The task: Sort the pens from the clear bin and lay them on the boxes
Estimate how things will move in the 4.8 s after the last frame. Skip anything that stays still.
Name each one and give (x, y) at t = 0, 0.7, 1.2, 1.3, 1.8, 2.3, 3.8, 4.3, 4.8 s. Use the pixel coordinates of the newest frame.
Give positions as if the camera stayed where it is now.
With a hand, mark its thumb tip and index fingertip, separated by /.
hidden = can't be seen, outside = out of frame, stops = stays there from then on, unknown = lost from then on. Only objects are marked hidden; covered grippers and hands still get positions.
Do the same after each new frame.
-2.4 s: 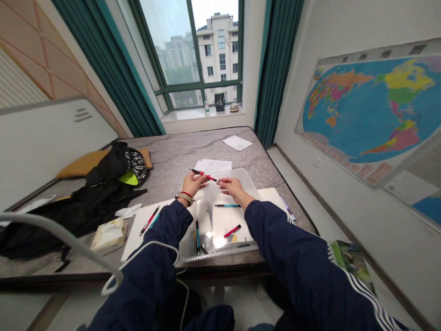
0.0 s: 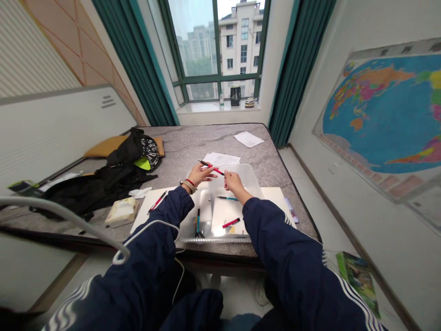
red pen with black grip: (212, 168) (212, 166) (212, 167) (211, 167) (208, 167) (191, 165) hidden hidden hidden
teal pen with black grip: (228, 198) (228, 198) (228, 198) (228, 198) (228, 198) (228, 198) (228, 198) (223, 199) (219, 188)
teal pen with black grip: (198, 222) (198, 222) (198, 222) (198, 222) (198, 222) (198, 222) (198, 222) (198, 222) (204, 209)
left hand: (215, 168)/(211, 167) (214, 167)/(210, 165) (214, 167)/(210, 166) (213, 166)/(210, 166) (210, 165)/(211, 160) (195, 165)/(195, 164) (212, 217)/(210, 208) (214, 215)/(216, 204) (220, 204)/(218, 201)
right hand: (224, 170)/(223, 178) (225, 168)/(222, 177) (225, 169)/(223, 178) (224, 170)/(222, 178) (219, 201)/(223, 192) (229, 220)/(223, 193) (224, 214)/(223, 193) (231, 200)/(229, 194) (221, 190)/(221, 188)

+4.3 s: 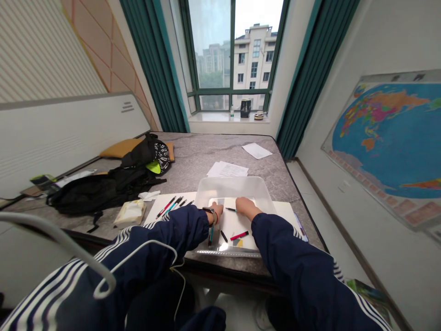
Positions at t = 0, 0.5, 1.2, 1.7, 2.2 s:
teal pen with black grip: (232, 210) (231, 198) stops
teal pen with black grip: (210, 236) (215, 221) (222, 201) (221, 200) (221, 197)
left hand: (222, 225)/(224, 214) (228, 215)/(226, 211) (224, 196)/(224, 194) stops
right hand: (239, 211)/(237, 205) (231, 200)/(230, 198) (231, 196)/(231, 192) stops

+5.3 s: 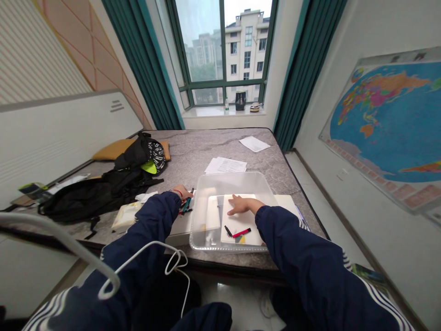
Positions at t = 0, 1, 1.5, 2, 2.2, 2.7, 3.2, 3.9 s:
red pen barrel: (241, 233) (241, 233) (241, 233) (241, 233) (241, 233) (241, 233) (235, 237) (230, 189)
black pen grip section: (228, 231) (228, 231) (225, 237) (221, 245) (224, 225) (225, 194) (225, 193) (220, 181)
left hand: (193, 197)/(189, 200) (184, 208)/(185, 202) (220, 245)/(229, 235) (219, 247)/(222, 241) (218, 228)/(220, 224) (224, 199)/(229, 195) (225, 199)/(226, 195) (224, 185)/(219, 180)

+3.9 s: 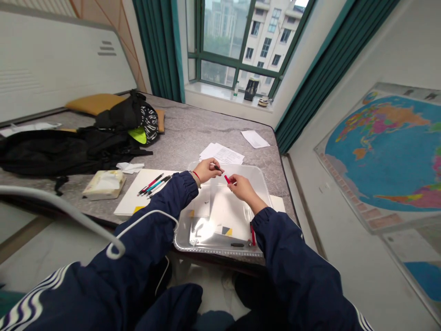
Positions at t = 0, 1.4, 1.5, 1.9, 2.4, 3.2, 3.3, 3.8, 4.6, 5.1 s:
red pen barrel: (228, 180) (218, 184) (218, 184) (219, 184) (219, 182) (220, 179) (221, 178) (218, 174) (222, 175) (224, 181)
black pen grip section: (218, 168) (211, 194) (210, 195) (211, 195) (213, 192) (216, 189) (217, 188) (214, 184) (221, 186) (223, 190)
left hand: (223, 174)/(218, 168) (219, 189)/(220, 190) (219, 188)/(220, 189) (220, 188)/(220, 188) (221, 186)/(221, 187) (223, 183)/(224, 183) (223, 182)/(223, 183) (219, 177)/(220, 177) (224, 180)/(225, 179) (225, 182)/(226, 183)
right hand: (229, 186)/(227, 182) (232, 247)/(233, 239) (231, 244)/(232, 238) (232, 219)/(235, 224) (241, 210)/(241, 214) (230, 201)/(224, 196) (228, 202)/(225, 201) (230, 199)/(228, 200) (231, 176)/(230, 175) (223, 178)/(226, 180)

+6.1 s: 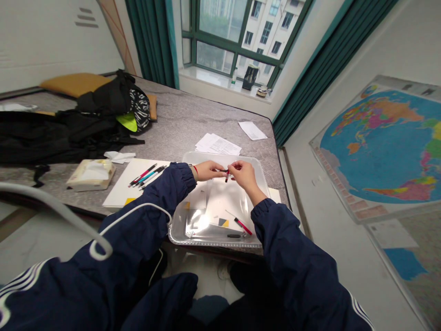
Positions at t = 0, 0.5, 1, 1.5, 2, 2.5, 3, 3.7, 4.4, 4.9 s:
red pen barrel: (227, 172) (223, 164) (221, 164) (223, 165) (223, 168) (222, 166) (222, 165) (216, 168) stops
thin white pen refill: (230, 213) (230, 213) (230, 213) (230, 213) (230, 213) (230, 213) (230, 213) (230, 213) (230, 214) (229, 200)
left hand: (227, 177)/(227, 177) (228, 172)/(228, 174) (226, 169)/(225, 173) (228, 168)/(224, 176) (228, 172)/(225, 178) (225, 173)/(225, 176) (225, 172)/(226, 174) (218, 176)/(217, 175) stops
right hand: (229, 166)/(229, 168) (233, 160)/(233, 161) (240, 154)/(248, 150) (226, 162)/(227, 165) (225, 164)/(225, 168) (226, 164)/(224, 168) (228, 161)/(227, 165) (238, 230)/(235, 227) (238, 229)/(238, 231) (229, 223)/(226, 222)

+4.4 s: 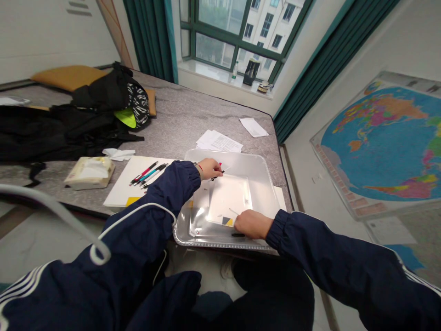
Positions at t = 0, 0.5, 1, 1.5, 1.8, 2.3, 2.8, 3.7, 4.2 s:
red pen barrel: (219, 166) (220, 166) (221, 165) (222, 160) (222, 161) (222, 164) (229, 164) (225, 159) (229, 163)
black pen grip section: (222, 172) (222, 172) (224, 171) (225, 166) (225, 167) (224, 170) (230, 170) (227, 166) (231, 169)
thin white pen refill: (234, 212) (233, 198) (232, 183) (231, 167) (231, 165) (241, 163) (239, 165) (234, 164) (235, 169)
left hand: (222, 175)/(220, 175) (223, 175)/(221, 176) (224, 174)/(222, 174) (225, 170)/(224, 171) (225, 171)/(223, 173) (227, 175)/(222, 176) (231, 175)/(231, 175) (228, 170)/(227, 168) (231, 175)/(231, 173)
right hand: (242, 228)/(242, 230) (233, 222)/(230, 221) (229, 195)/(226, 196) (231, 163)/(230, 165) (231, 161)/(229, 162) (250, 150)/(249, 153) (237, 155)/(236, 159) (238, 155)/(236, 163) (231, 160)/(232, 167)

